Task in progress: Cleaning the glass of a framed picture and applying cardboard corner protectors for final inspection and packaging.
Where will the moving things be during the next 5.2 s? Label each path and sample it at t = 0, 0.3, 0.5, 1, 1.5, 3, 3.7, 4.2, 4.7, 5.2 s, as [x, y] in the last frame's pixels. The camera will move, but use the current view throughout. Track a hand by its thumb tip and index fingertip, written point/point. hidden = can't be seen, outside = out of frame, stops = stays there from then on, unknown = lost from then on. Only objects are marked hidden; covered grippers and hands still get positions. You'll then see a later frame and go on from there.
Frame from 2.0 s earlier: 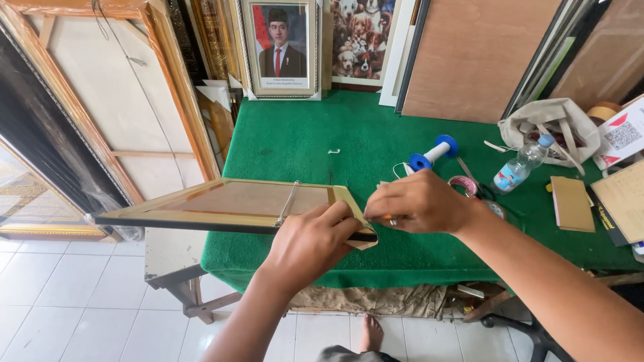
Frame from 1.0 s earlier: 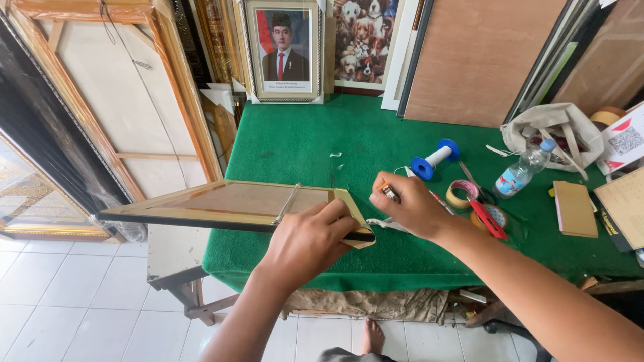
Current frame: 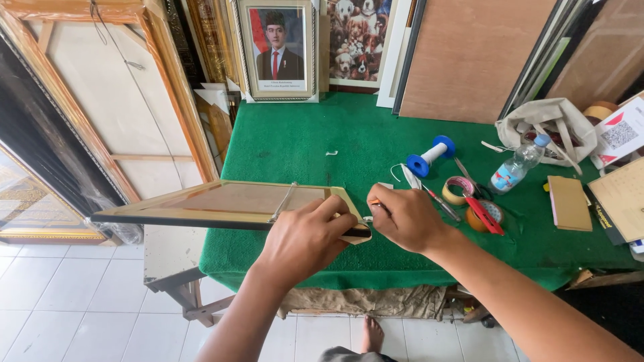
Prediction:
black-framed rose picture: [233, 207] [234, 207] [234, 207] [234, 207] [235, 203] [274, 112] [277, 117] [273, 127] [239, 175] [225, 217]
small orange and metal stapler: [376, 204] [365, 213] [361, 214] [361, 217] hidden [400, 83] [380, 80] [404, 113] [363, 170] [334, 228]
cardboard corner protector: [358, 237] [358, 236] [358, 236] [356, 236] [355, 236] [360, 69] [362, 75] [367, 107] [350, 196] [336, 246]
left hand: [343, 238]/[346, 230] [345, 236]/[348, 227] [345, 236]/[348, 226] [344, 234]/[349, 218] [345, 236]/[358, 208] [361, 67]/[358, 63] [361, 70]/[352, 61] [362, 104]/[355, 95] [349, 203]/[340, 186] [332, 255]/[323, 236]
right hand: [370, 207]/[379, 213] [367, 239]/[352, 206] [365, 237]/[350, 206] [362, 232]/[353, 212] [358, 229]/[356, 214] [372, 65]/[377, 66] [366, 72]/[364, 57] [389, 103]/[375, 82] [370, 188]/[351, 171] [335, 249]/[318, 221]

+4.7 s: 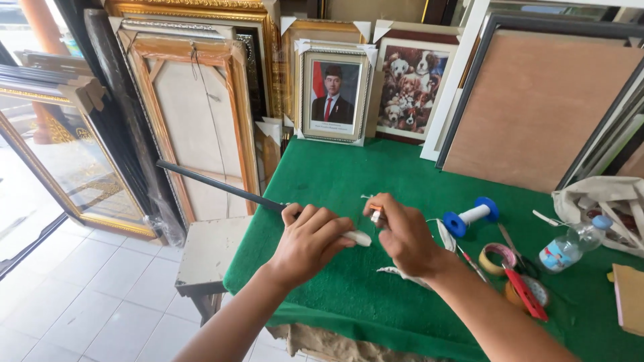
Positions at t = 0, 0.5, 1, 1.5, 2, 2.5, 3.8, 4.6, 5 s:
black-framed rose picture: [264, 202] [244, 236] [237, 240] [237, 237] [235, 236] [235, 234] [231, 224] [235, 220] [252, 197]
small orange and metal stapler: [378, 216] [341, 267] [336, 275] [361, 249] [336, 264] [337, 262] [330, 247] [330, 245] [357, 207]
cardboard corner protector: [358, 238] [337, 284] [330, 290] [331, 284] [329, 283] [331, 279] [327, 266] [330, 261] [340, 220]
left hand: [356, 245]/[351, 228] [331, 291]/[327, 272] [324, 295]/[323, 275] [326, 291]/[322, 273] [324, 290]/[323, 268] [326, 284]/[324, 265] [328, 275]/[324, 227] [330, 271]/[328, 229] [338, 228]/[333, 183]
right hand: [383, 235]/[368, 216] [338, 288]/[326, 257] [331, 288]/[328, 269] [356, 255]/[352, 259] [335, 286]/[325, 258] [333, 277]/[325, 254] [330, 270]/[319, 241] [332, 263]/[321, 239] [341, 233]/[342, 185]

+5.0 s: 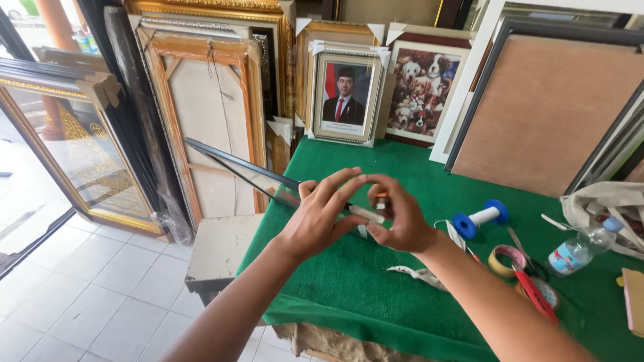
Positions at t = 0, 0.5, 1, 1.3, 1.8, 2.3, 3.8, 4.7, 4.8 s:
black-framed rose picture: [282, 189] [346, 158] [390, 143] [393, 119] [352, 144] [349, 139] [354, 130] [351, 138] [349, 139]
small orange and metal stapler: [381, 202] [450, 153] [495, 168] [485, 206] [455, 229] [452, 167] [437, 133] [467, 168] [474, 179]
cardboard corner protector: [366, 214] [423, 138] [495, 139] [502, 138] [412, 192] [411, 188] [418, 177] hidden hidden
cardboard corner protector: [426, 247] [426, 247] [426, 247] [426, 247] [426, 244] [448, 139] [442, 112] [446, 142] [444, 149]
left hand: [366, 221]/[364, 177] [335, 89]/[310, 75] [364, 60]/[343, 82] [422, 37]/[395, 44] [420, 124]/[420, 101] [426, 126]/[424, 104] [444, 109]/[431, 103] [446, 135]/[445, 130] [445, 142]/[445, 135]
right hand: [365, 227]/[367, 181] [432, 135]/[428, 132] [506, 134]/[501, 137] [467, 182]/[466, 189] [423, 252]/[433, 234] [456, 137]/[462, 140] [431, 127]/[455, 107] [464, 146]/[463, 139] [472, 142]/[459, 144]

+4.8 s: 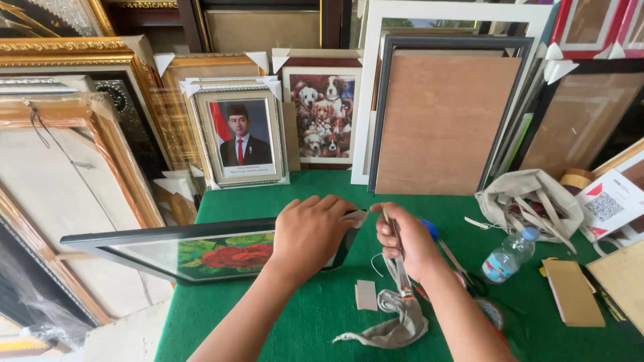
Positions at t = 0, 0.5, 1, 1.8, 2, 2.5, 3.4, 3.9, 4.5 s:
black-framed rose picture: [223, 250] [221, 323] [226, 354] [222, 359] [220, 360] outside [201, 310] [228, 243] [230, 237]
small orange and metal stapler: [396, 251] [381, 291] [379, 332] [389, 326] [395, 305] [371, 332] [390, 280] [386, 222] [368, 237]
cardboard corner protector: [355, 218] [377, 330] outside outside outside outside [349, 322] [336, 219] [331, 203]
left hand: [353, 221]/[350, 210] [368, 314]/[365, 303] [368, 357]/[372, 345] [370, 358]/[372, 348] [368, 354]/[369, 348] [364, 361]/[368, 349] [339, 304]/[338, 291] [332, 210]/[323, 209] [330, 191]/[332, 190]
right hand: [384, 205]/[370, 207] [373, 320]/[365, 278] outside/[371, 316] [396, 343]/[375, 322] [390, 307]/[397, 323] [374, 360]/[363, 324] [367, 299]/[361, 274] [348, 211]/[348, 209] [342, 190]/[344, 195]

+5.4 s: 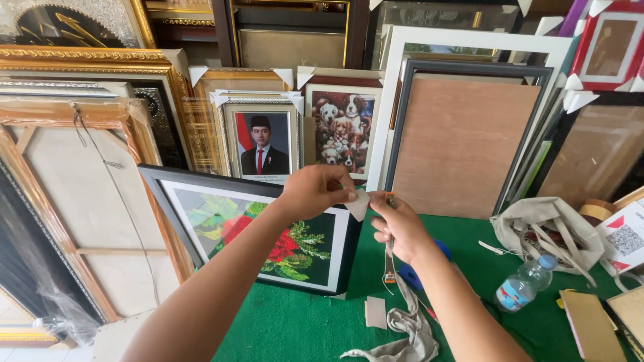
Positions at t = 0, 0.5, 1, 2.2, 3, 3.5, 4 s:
black-framed rose picture: [262, 234] [258, 234] [258, 234] [222, 265] [208, 280] [210, 277] [207, 274]
small orange and metal stapler: [389, 241] [393, 237] [377, 214] [340, 273] [318, 311] [332, 280] [308, 296]
cardboard corner protector: [358, 205] [356, 203] [356, 203] [329, 300] [318, 328] [315, 316] [312, 315]
left hand: [353, 196]/[354, 194] [349, 192]/[351, 191] [353, 194]/[353, 189] [321, 303]/[322, 283] [308, 337]/[312, 308] [309, 325]/[301, 304] [304, 323]/[296, 301]
right hand: [367, 194]/[368, 201] [369, 190]/[369, 197] [358, 203]/[360, 191] [335, 313]/[324, 266] [312, 331]/[304, 300] [330, 282]/[324, 290] [308, 321]/[293, 289]

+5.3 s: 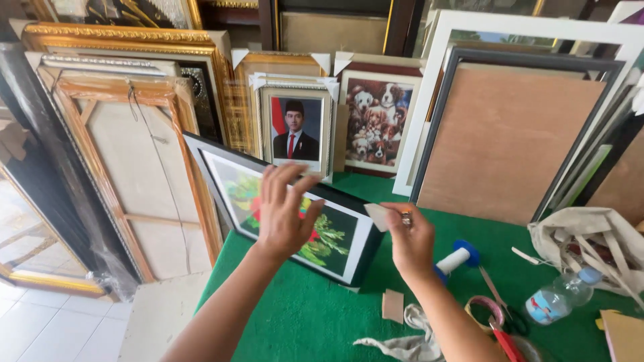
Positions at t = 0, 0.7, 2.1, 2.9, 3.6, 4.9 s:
black-framed rose picture: [287, 216] [337, 181] [303, 218] [304, 220] [301, 214] [268, 315]
small orange and metal stapler: [406, 220] [459, 260] [429, 237] [419, 231] [414, 207] [435, 327]
cardboard corner protector: [377, 215] [463, 210] [382, 283] [382, 284] [380, 281] hidden
cardboard corner protector: [392, 306] [392, 306] [454, 186] [421, 173] [414, 165] outside
left hand: [325, 199]/[317, 176] [309, 115]/[286, 137] [393, 211]/[408, 164] [407, 181]/[392, 168] [406, 173]/[382, 167] [417, 348]/[412, 333]
right hand: [390, 212]/[384, 207] [458, 219]/[457, 222] [445, 200]/[455, 208] [416, 188]/[421, 189] [403, 199]/[419, 178] [420, 352]/[422, 301]

